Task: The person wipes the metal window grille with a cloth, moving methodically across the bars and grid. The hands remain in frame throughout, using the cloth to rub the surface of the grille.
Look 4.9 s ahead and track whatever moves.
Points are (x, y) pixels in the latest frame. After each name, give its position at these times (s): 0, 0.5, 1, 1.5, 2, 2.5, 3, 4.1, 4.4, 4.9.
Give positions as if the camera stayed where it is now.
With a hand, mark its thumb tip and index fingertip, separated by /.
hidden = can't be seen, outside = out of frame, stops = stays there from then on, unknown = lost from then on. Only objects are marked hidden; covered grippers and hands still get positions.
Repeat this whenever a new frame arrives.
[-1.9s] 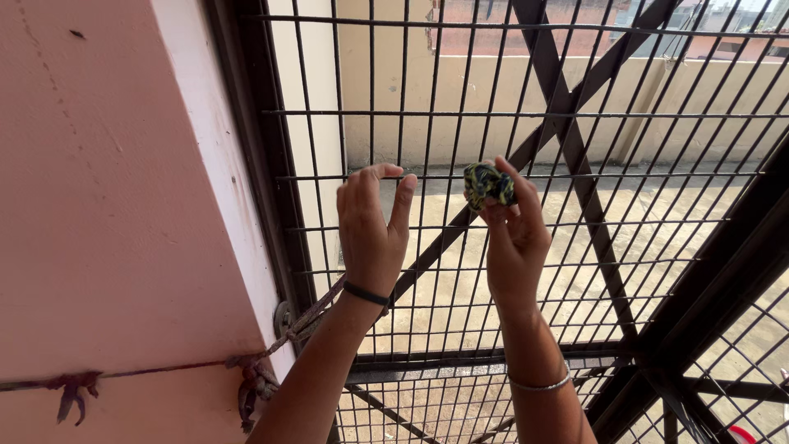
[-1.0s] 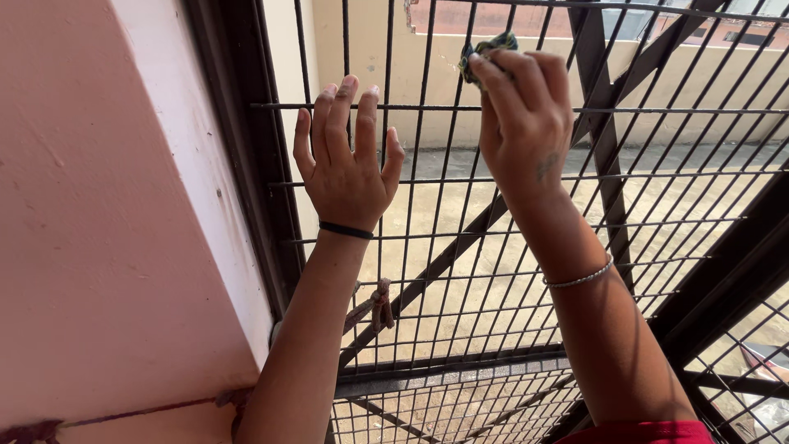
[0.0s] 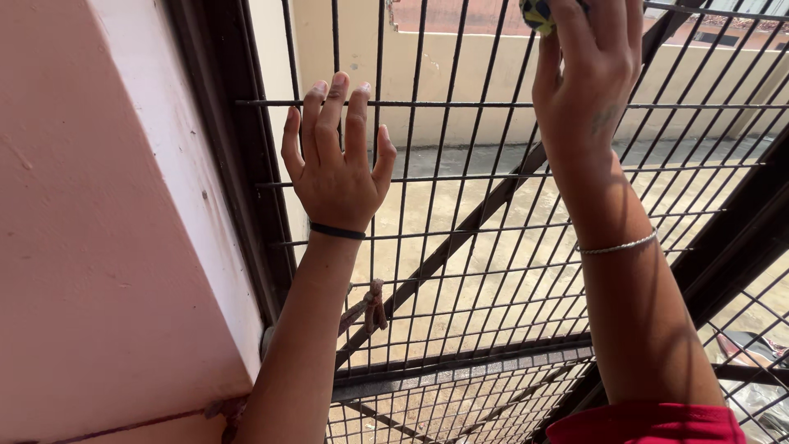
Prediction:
green patterned cloth: (447, 258) (463, 250) (590, 31) (512, 253) (608, 53) (533, 269) hidden (717, 30) (664, 156) (659, 244)

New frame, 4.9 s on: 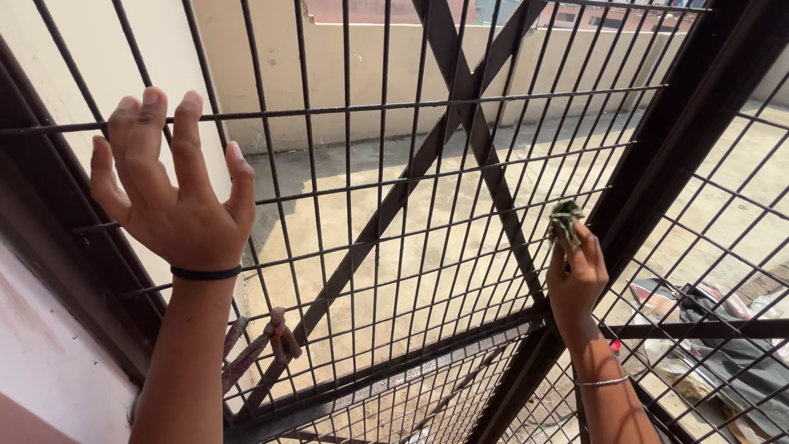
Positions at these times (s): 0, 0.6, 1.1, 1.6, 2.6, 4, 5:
green patterned cloth: (565, 222) (623, 84) (584, 237) (655, 58) (681, 30) (608, 179) (540, 301)
left hand: (221, 148)/(186, 97) (221, 148)/(184, 99) (222, 146)/(181, 93) (226, 153)/(186, 100) (220, 146)/(182, 102) (216, 145)/(179, 103) (198, 139)/(155, 94)
right hand: (564, 227)/(562, 215) (608, 126)/(603, 97) (585, 245)/(587, 237) (638, 97)/(633, 72) (671, 72)/(671, 51) (610, 196)/(606, 183) (543, 315)/(534, 302)

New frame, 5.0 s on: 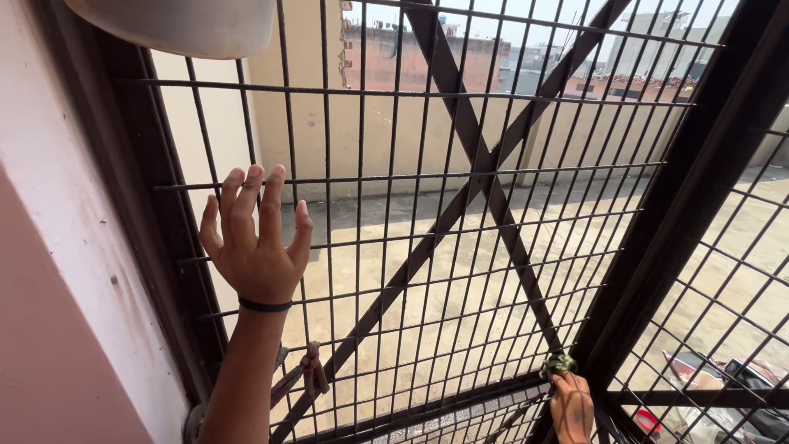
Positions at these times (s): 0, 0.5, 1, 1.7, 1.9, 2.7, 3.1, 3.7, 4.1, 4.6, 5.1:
green patterned cloth: (558, 366) (613, 244) (582, 334) (608, 283) (587, 309) (482, 320) (620, 301) (588, 303) (523, 312) (532, 274) (491, 285)
left hand: (297, 203)/(279, 173) (303, 208)/(287, 175) (309, 208)/(290, 173) (301, 213)/(284, 177) (301, 212)/(282, 179) (301, 209)/(279, 171) (302, 211)/(283, 172) (305, 205)/(284, 170) (306, 211)/(288, 172) (307, 212)/(293, 178) (313, 209)/(297, 181)
right hand: (562, 381)/(553, 368) (619, 258)/(624, 247) (558, 361)/(558, 350) (590, 297)/(596, 272) (561, 316)/(570, 294) (481, 334)/(473, 329) (633, 299)/(646, 290) (584, 310)/(593, 294) (512, 319)/(517, 309) (535, 284)/(540, 270) (478, 282)/(480, 270)

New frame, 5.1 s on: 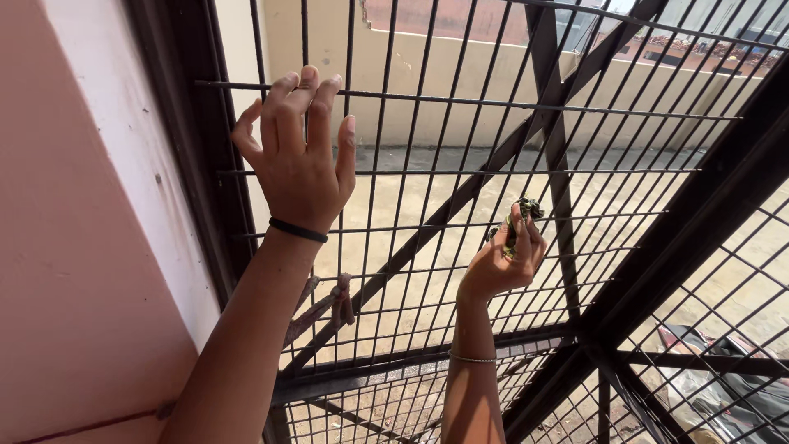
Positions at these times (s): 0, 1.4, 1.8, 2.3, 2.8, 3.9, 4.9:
green patterned cloth: (518, 222) (257, 246) (598, 126) (374, 143) (494, 153) (450, 214) (421, 297)
left hand: (346, 119)/(331, 83) (323, 148)/(301, 87) (325, 152)/(295, 86) (317, 170)/(301, 115) (494, 185)/(502, 171) (438, 233)/(455, 215) (426, 311)/(429, 297)
right hand: (502, 219)/(509, 206) (239, 251)/(236, 233) (597, 122)/(610, 112) (367, 138)/(374, 119) (566, 181)/(568, 160) (559, 156)/(555, 161) (562, 160)/(555, 167)

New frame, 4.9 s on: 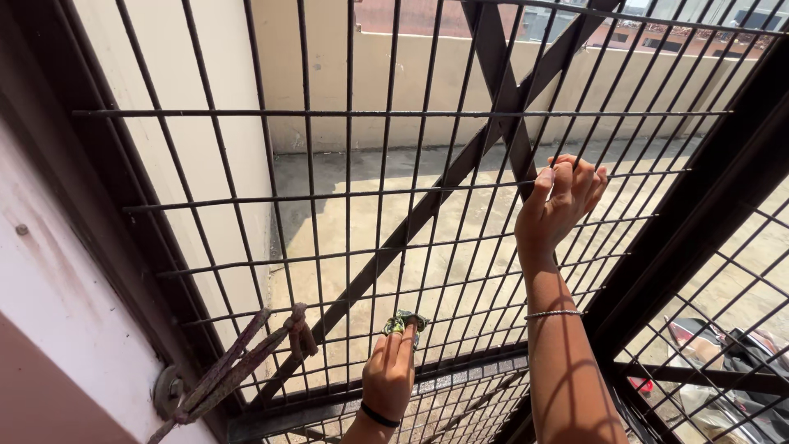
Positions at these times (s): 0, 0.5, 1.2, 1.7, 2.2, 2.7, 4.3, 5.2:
green patterned cloth: (404, 327) (400, 271) (356, 271) (347, 22) (360, 159) (283, 183) hidden (139, 134)
left hand: (410, 342)/(412, 326) (417, 281)/(413, 276) (368, 282)/(367, 265) (350, 54)/(352, 22) (365, 181)/(370, 159) (287, 216)/(298, 185) unknown

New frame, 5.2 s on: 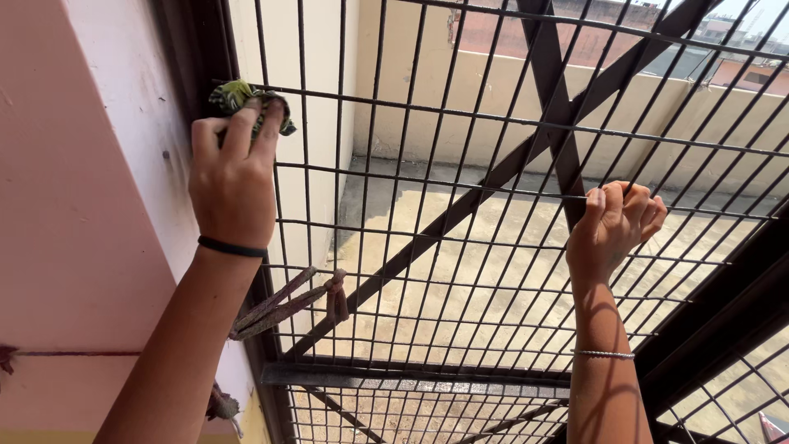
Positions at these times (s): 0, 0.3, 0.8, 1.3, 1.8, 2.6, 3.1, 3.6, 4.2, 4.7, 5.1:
green patterned cloth: (250, 106) (531, 167) (240, 168) (507, 230) (272, 234) (401, 303) (382, 326) (363, 263) (341, 233) (267, 185) (435, 258)
left hand: (279, 127)/(289, 105) (517, 198)/(521, 183) (271, 188)/(277, 160) (500, 249)/(500, 240) (280, 247)/(283, 224) (406, 311)/(411, 291) (384, 331)/(391, 314) (362, 270)/(368, 251) (340, 245)/(344, 227) (264, 216)/(261, 191) (432, 280)/(431, 255)
right hand: (601, 193)/(592, 201) (596, 192)/(589, 199) (609, 200)/(602, 209) (605, 196)/(601, 204) (607, 201)/(599, 207) (609, 201)/(602, 209) (610, 206)/(603, 212) (614, 207)/(607, 218) (618, 210)/(612, 218) (624, 206)/(610, 217) (602, 206)/(596, 215)

